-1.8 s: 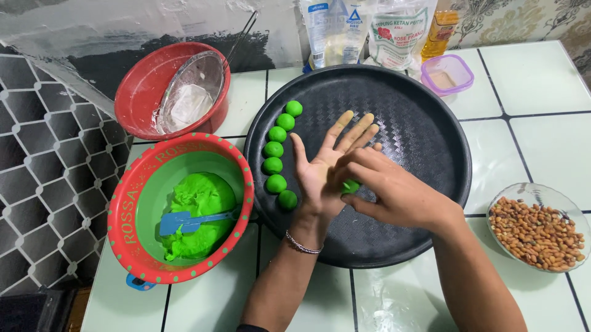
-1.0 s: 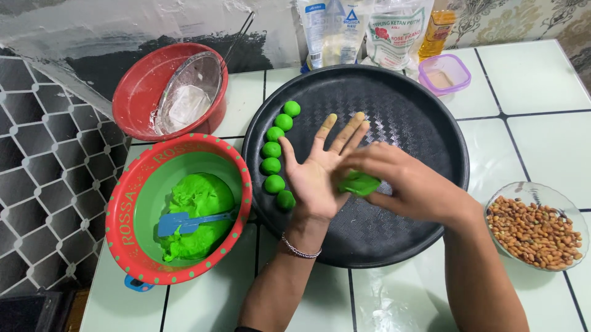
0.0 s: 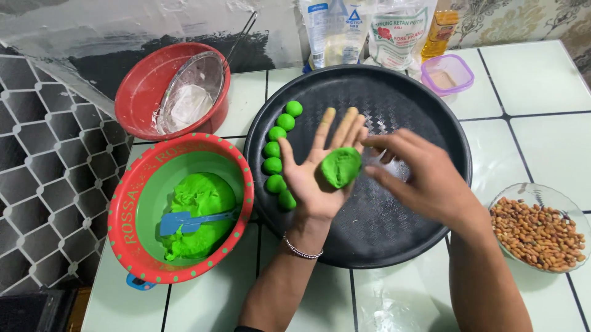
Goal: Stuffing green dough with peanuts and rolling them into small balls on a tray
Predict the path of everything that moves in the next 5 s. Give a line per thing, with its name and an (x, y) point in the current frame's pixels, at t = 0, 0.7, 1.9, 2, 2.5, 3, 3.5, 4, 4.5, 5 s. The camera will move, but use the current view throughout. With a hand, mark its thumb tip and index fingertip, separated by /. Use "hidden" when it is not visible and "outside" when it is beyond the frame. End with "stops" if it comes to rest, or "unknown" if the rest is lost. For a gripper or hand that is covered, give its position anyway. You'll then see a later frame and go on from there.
small piece of green dough: (341, 167) (331, 172) (342, 177) (336, 173) (334, 173) (326, 170) (345, 179) (338, 176) (336, 175) (333, 173)
left hand: (281, 138)/(331, 107) (269, 160)/(302, 108) (297, 128)/(365, 119) (290, 128)/(355, 113) (289, 132)/(351, 113) (277, 136)/(337, 110) (298, 135)/(358, 122) (295, 132)/(355, 120) (291, 132)/(352, 117) (285, 134)/(346, 113)
right hand: (367, 172)/(362, 145) (333, 182)/(329, 160) (352, 168)/(352, 134) (349, 185)/(341, 143) (359, 188)/(349, 167) (365, 176)/(336, 164) (370, 178)/(337, 168) (371, 179)/(332, 168) (367, 185)/(339, 190) (375, 170)/(337, 160)

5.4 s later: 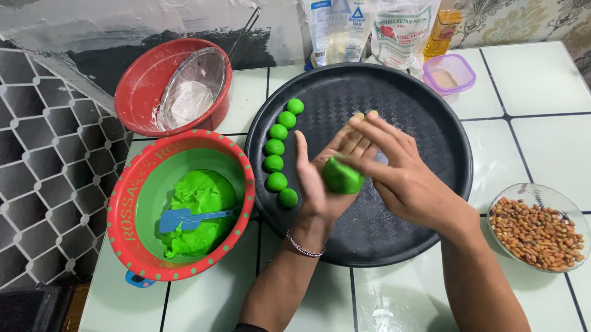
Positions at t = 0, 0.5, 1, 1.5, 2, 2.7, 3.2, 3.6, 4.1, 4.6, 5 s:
small piece of green dough: (343, 175) (336, 171) (342, 175) (336, 171) (330, 168) (340, 172) (328, 168) (344, 175) (349, 180) (347, 180) (337, 174)
left hand: (296, 130)/(358, 117) (287, 130)/(350, 109) (297, 128)/(362, 113) (288, 129)/(351, 111) (280, 132)/(340, 108) (295, 128)/(355, 116) (279, 132)/(338, 107) (297, 128)/(361, 117) (302, 129)/(365, 120) (300, 130)/(365, 116) (285, 130)/(351, 110)
right hand: (374, 170)/(339, 160) (381, 171)/(346, 175) (371, 177)/(341, 171) (362, 197)/(326, 173) (372, 191)/(331, 162) (367, 192)/(326, 160) (369, 189)/(337, 149) (351, 189)/(337, 147) (354, 187)/(346, 170) (358, 187)/(347, 155) (355, 189)/(345, 160)

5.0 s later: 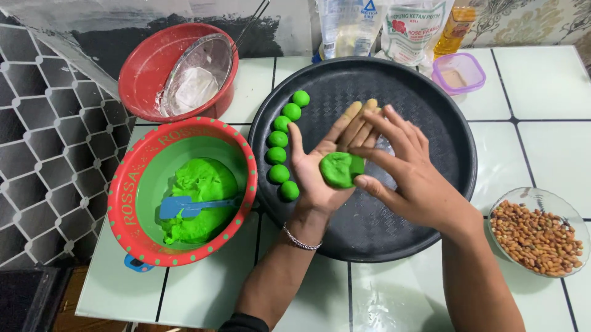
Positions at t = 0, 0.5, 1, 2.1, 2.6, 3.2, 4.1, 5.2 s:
left hand: (290, 122)/(359, 104) (282, 125)/(346, 100) (292, 125)/(358, 105) (301, 123)/(366, 112) (293, 125)/(359, 106) (297, 123)/(356, 109) (302, 123)/(366, 114) (293, 123)/(357, 108)
right hand: (359, 185)/(350, 154) (355, 189)/(349, 139) (355, 200)/(341, 171) (357, 194)/(344, 147) (361, 191)/(352, 160) (356, 205)/(338, 175) (353, 207)/(335, 171) (440, 184)/(433, 154)

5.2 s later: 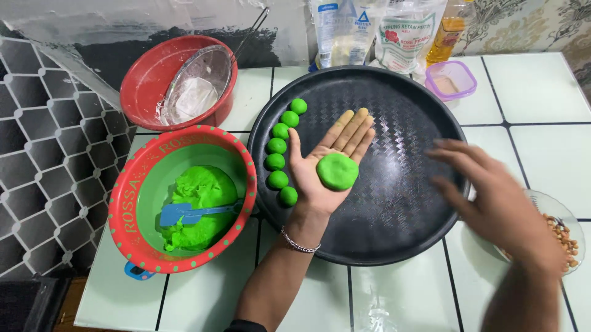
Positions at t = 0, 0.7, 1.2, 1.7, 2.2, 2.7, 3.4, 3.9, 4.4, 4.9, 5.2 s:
small piece of green dough: (337, 172) (338, 174) (341, 175) (344, 177) (348, 178) (339, 174) (338, 173) (327, 170) (336, 173) stops
pinch of peanuts: hidden hidden hidden (341, 172) (344, 174) (339, 171) (338, 170) (330, 168) (334, 170) (338, 172) (341, 172)
left hand: (291, 128)/(352, 113) (289, 129)/(355, 111) (293, 129)/(358, 114) (304, 129)/(365, 119) (307, 131)/(368, 120) (290, 130)/(353, 113) (290, 130)/(351, 113) (282, 128)/(342, 108) (292, 128)/(354, 112) stops
right hand: (434, 184)/(427, 155) (522, 224)/(521, 220) (534, 204)/(534, 201) (351, 180)/(343, 173) (360, 179)/(349, 169) (450, 178)/(445, 167) (534, 169)/(538, 152) (339, 203)/(327, 153) (343, 208)/(328, 176) (345, 201)/(330, 156) (344, 206)/(348, 174)

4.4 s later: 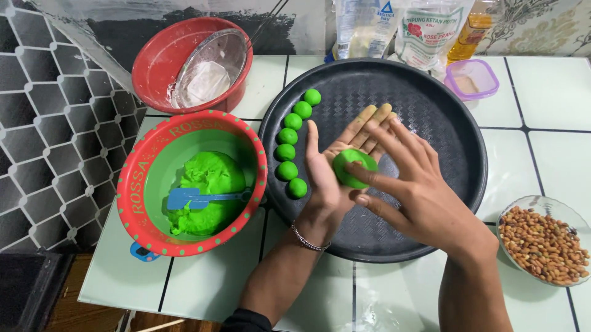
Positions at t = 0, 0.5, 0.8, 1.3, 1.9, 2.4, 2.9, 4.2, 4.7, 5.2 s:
small piece of green dough: (354, 168) (351, 170) (353, 170) (370, 171) (368, 169) (367, 170) (372, 174) (357, 166) (352, 158) (354, 164)
left hand: (310, 120)/(375, 107) (307, 120)/(373, 105) (310, 119)/(376, 107) (333, 122)/(401, 118) (331, 123)/(399, 120) (333, 123)/(400, 118) (332, 121)/(405, 118) (297, 123)/(379, 97) (295, 119)/(368, 93) (304, 123)/(366, 90)
right hand: (360, 204)/(346, 171) (363, 198)/(350, 151) (360, 203)/(367, 170) (369, 180)/(391, 160) (379, 170)/(403, 131) (373, 172)/(398, 133) (385, 164)/(414, 115) (380, 164)/(410, 149) (392, 163)/(393, 143) (351, 194)/(351, 144)

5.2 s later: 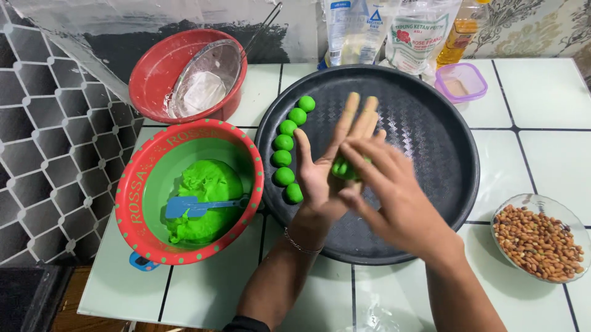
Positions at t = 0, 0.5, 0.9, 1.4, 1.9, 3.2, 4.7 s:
small piece of green dough: (346, 168) (341, 177) (352, 182) (357, 185) (357, 180) (343, 164) (348, 168)
left hand: (297, 130)/(356, 96) (292, 124)/(353, 100) (303, 124)/(367, 105) (306, 124)/(370, 109) (310, 127)/(375, 116) (304, 127)/(361, 116) (310, 130)/(368, 118)
right hand: (344, 197)/(342, 148) (348, 201)/(340, 166) (358, 200)/(350, 163) (366, 201)/(364, 178) (366, 192)/(383, 183) (373, 174)/(374, 169) (376, 174)/(367, 162)

